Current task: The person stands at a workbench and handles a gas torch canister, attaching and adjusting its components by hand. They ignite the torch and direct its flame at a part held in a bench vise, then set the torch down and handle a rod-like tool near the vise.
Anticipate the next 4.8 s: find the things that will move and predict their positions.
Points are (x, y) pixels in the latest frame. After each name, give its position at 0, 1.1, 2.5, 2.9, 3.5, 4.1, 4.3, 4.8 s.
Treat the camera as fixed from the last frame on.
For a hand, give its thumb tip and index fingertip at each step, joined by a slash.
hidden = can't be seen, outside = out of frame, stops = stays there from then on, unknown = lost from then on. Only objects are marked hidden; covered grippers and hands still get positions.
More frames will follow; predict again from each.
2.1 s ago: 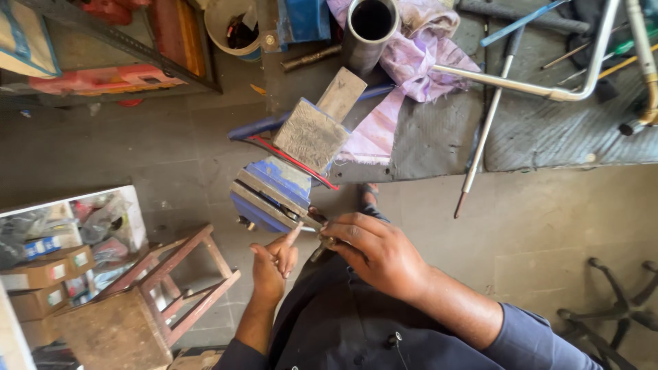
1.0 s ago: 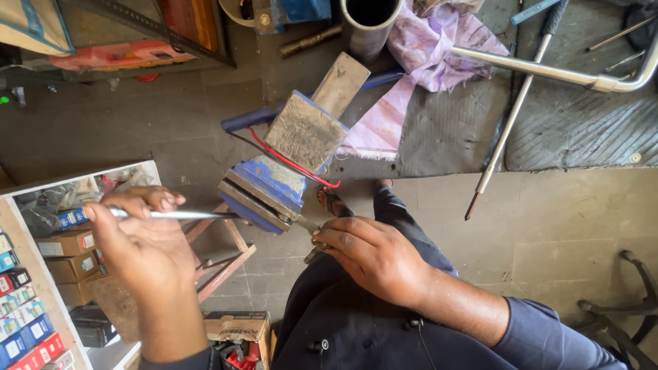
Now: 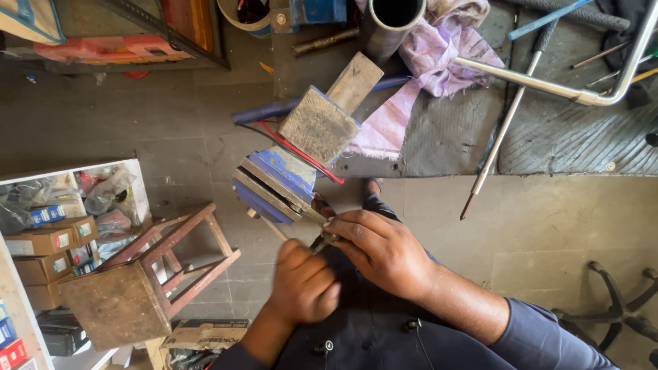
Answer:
small forked metal lever part: (320, 222) (304, 257) (354, 289) (380, 278) (398, 295) (209, 318) (192, 311) (237, 310)
steel vise handle: (280, 234) (250, 220) (250, 220) (250, 220) (250, 220) (250, 220) (250, 220) (241, 224)
left hand: (342, 284)/(328, 278) (191, 289)/(183, 282) outside unknown
right hand: (337, 244)/(330, 225) (324, 276)/(316, 255) (369, 324)/(373, 294) (393, 312)/(398, 284) (411, 327)/(415, 298) (250, 351)/(207, 353) (238, 345)/(189, 348) (235, 318)/(233, 314)

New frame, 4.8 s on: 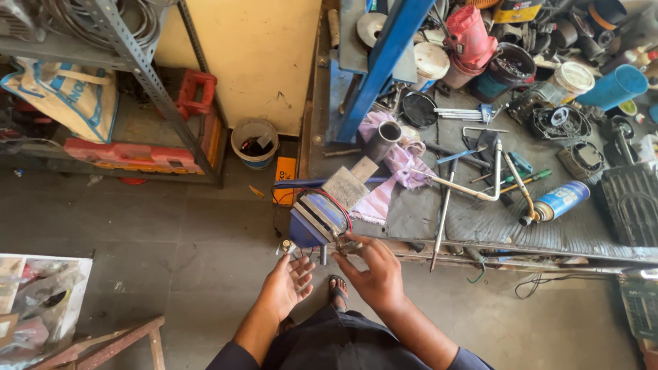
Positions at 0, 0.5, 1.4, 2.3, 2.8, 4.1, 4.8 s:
steel vise handle: (290, 255) (296, 255) (283, 244) (307, 270) (314, 264) hidden hidden
gas torch with blue canister: (551, 206) (551, 206) (551, 206) (551, 206) (551, 206) (578, 244) (606, 287)
left hand: (291, 244)/(312, 251) (299, 244)/(311, 251) (279, 214)/(290, 210) (351, 268)/(334, 279) (385, 298)/(370, 305) (628, 243)/(608, 229) (612, 219)/(598, 208)
right hand: (339, 257)/(348, 242) (349, 259)/(371, 226) (352, 257)/(364, 226) (358, 255)/(368, 226) (365, 258)/(375, 222) (605, 247)/(612, 220) (625, 272)/outside

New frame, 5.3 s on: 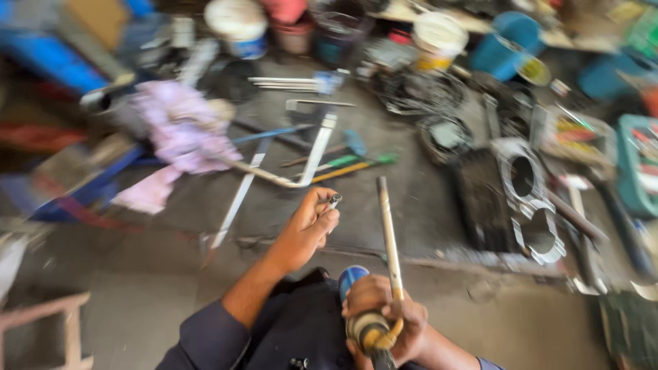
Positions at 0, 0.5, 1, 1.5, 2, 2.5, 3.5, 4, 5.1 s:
gas torch with blue canister: (370, 313) outside outside outside outside outside (32, 366) (28, 365) (55, 351)
small white lighter: (332, 202) (129, 288) outside outside outside outside outside outside outside
left hand: (332, 214)/(335, 206) (115, 279)/(162, 266) outside/(51, 363) outside/(5, 358) outside/(48, 352) outside outside outside/(51, 365) outside/(75, 361)
right hand: (348, 336)/(384, 310) outside outside outside outside outside/(54, 353) outside/(52, 343) outside/(44, 343) outside/(56, 338)

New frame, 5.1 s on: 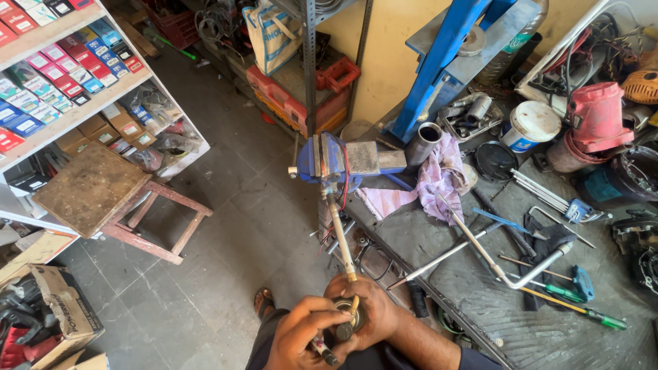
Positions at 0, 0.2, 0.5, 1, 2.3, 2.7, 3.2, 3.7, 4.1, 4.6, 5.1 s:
gas torch with blue canister: (347, 305) (345, 306) (345, 304) (334, 303) (358, 313) (358, 299) (358, 298) (353, 297) (353, 293) stops
small white lighter: (325, 353) (277, 336) hidden hidden hidden hidden (289, 312) (320, 348) (319, 346) hidden hidden
left hand: (345, 345)/(338, 317) (317, 313)/(311, 290) (329, 325)/(335, 276) (332, 300)/(336, 264) (345, 322)/(351, 289) (345, 311)/(351, 276) (321, 300)/(318, 281) (356, 346)/(352, 316) (359, 352)/(343, 312) (350, 334)/(340, 317) outside/(368, 365)
right hand: (335, 341)/(343, 293) (330, 328)/(343, 294) (329, 326)/(344, 294) (332, 330)/(333, 296) (351, 361)/(353, 323) (358, 352)/(353, 315) (335, 320)/(353, 310) (327, 332)/(345, 304) (329, 322)/(342, 305) (335, 317)/(346, 308) (333, 310)/(344, 308)

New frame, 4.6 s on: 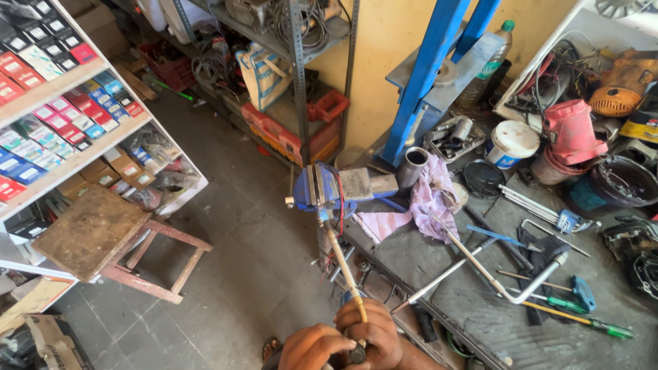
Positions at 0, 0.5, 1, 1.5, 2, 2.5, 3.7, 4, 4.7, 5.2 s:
left hand: (356, 360)/(345, 343) outside outside outside outside/(348, 339) (357, 366)/(351, 347) (348, 358)/(346, 346) (351, 361)/(340, 346) stops

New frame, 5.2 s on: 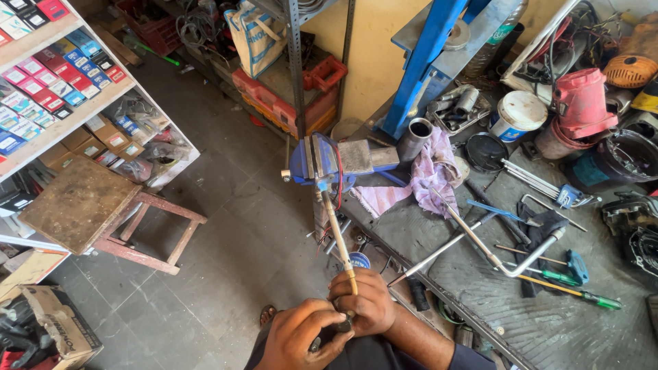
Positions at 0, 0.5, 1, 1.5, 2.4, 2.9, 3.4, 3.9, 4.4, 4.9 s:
right hand: (327, 315)/(340, 303) (327, 314)/(340, 303) (328, 314)/(341, 302) (328, 316)/(340, 303) (329, 318)/(341, 306) (337, 305)/(342, 298) stops

